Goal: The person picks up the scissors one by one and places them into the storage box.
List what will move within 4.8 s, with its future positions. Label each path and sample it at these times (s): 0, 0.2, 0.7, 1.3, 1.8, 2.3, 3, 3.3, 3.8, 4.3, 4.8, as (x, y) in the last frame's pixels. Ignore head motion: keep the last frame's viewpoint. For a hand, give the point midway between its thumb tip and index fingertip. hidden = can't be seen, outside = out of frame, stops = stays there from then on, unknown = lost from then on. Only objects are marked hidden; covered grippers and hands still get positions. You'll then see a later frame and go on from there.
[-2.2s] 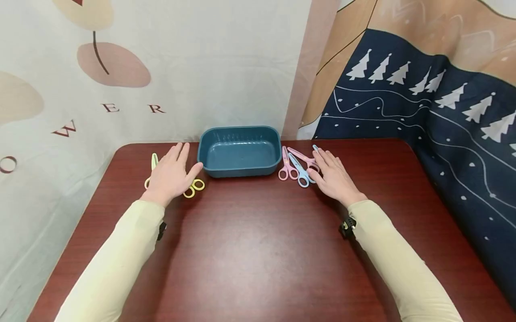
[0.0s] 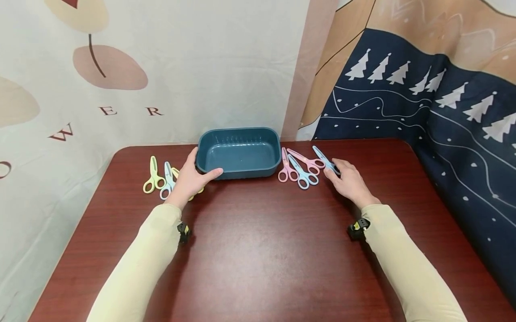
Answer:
right hand: (323, 164) (323, 165) (325, 169) (326, 169) (330, 166) (336, 164) (336, 164) (335, 163) (335, 160) (330, 156) (324, 154)

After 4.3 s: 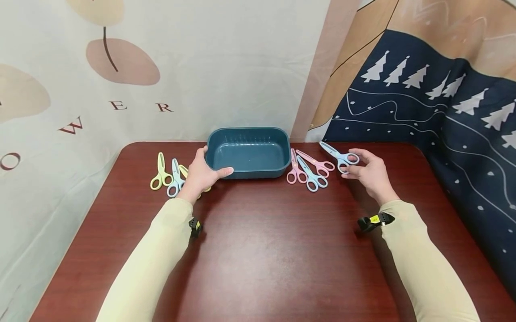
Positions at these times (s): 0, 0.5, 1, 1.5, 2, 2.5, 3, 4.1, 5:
light blue scissors: (338, 156) (333, 154) (324, 150) (315, 148) (306, 145) (296, 144) (286, 144) (271, 143) (255, 144)
right hand: (341, 159) (335, 156) (327, 152) (319, 150) (311, 146) (300, 145) (290, 144) (274, 139) (259, 138)

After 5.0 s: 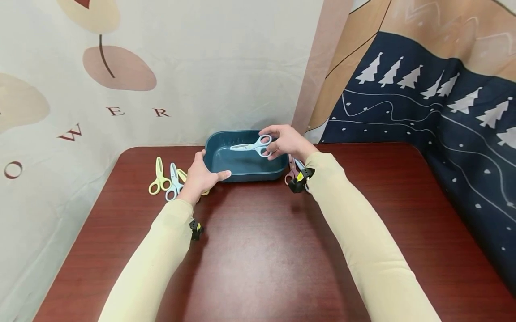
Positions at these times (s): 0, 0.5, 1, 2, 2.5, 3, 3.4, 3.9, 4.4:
light blue scissors: (252, 147) (253, 151) (254, 161) (251, 168) stops
right hand: (256, 141) (255, 145) (256, 153) (255, 158) (257, 155) (260, 153) (266, 151) (274, 152) (283, 152)

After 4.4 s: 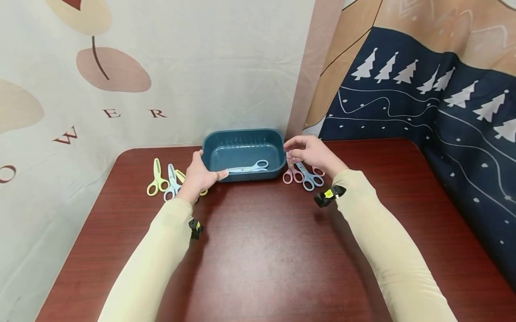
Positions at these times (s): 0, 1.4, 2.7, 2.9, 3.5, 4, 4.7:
right hand: (281, 150) (300, 152) (314, 158) (316, 158) (317, 161) stops

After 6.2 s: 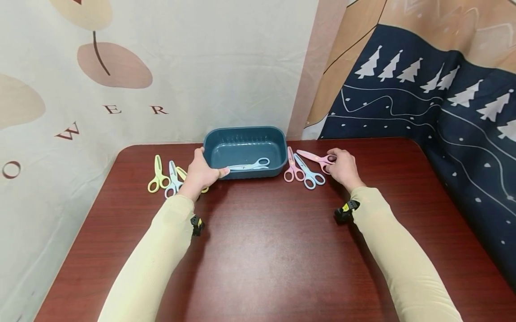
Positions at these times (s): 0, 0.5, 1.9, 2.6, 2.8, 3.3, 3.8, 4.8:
pink scissors: (319, 159) (321, 156) (320, 143) (313, 138) (310, 138) (304, 133) (297, 130) (284, 129)
right hand: (321, 159) (323, 156) (324, 141) (317, 135) (315, 135) (309, 130) (301, 128) (287, 127)

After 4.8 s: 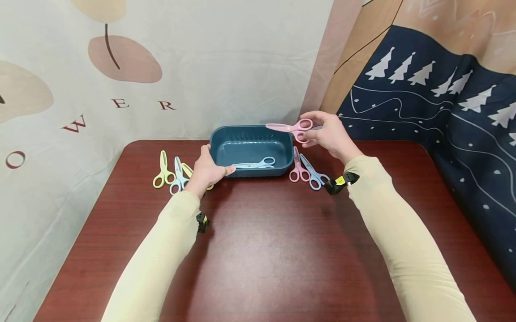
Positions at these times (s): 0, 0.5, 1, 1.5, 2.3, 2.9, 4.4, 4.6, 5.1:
pink scissors: (291, 129) (281, 128) (271, 129) (262, 129) (254, 130) (248, 138) (244, 152) stops
right hand: (295, 126) (284, 124) (274, 124) (265, 123) (256, 124) (250, 131) (246, 145) stops

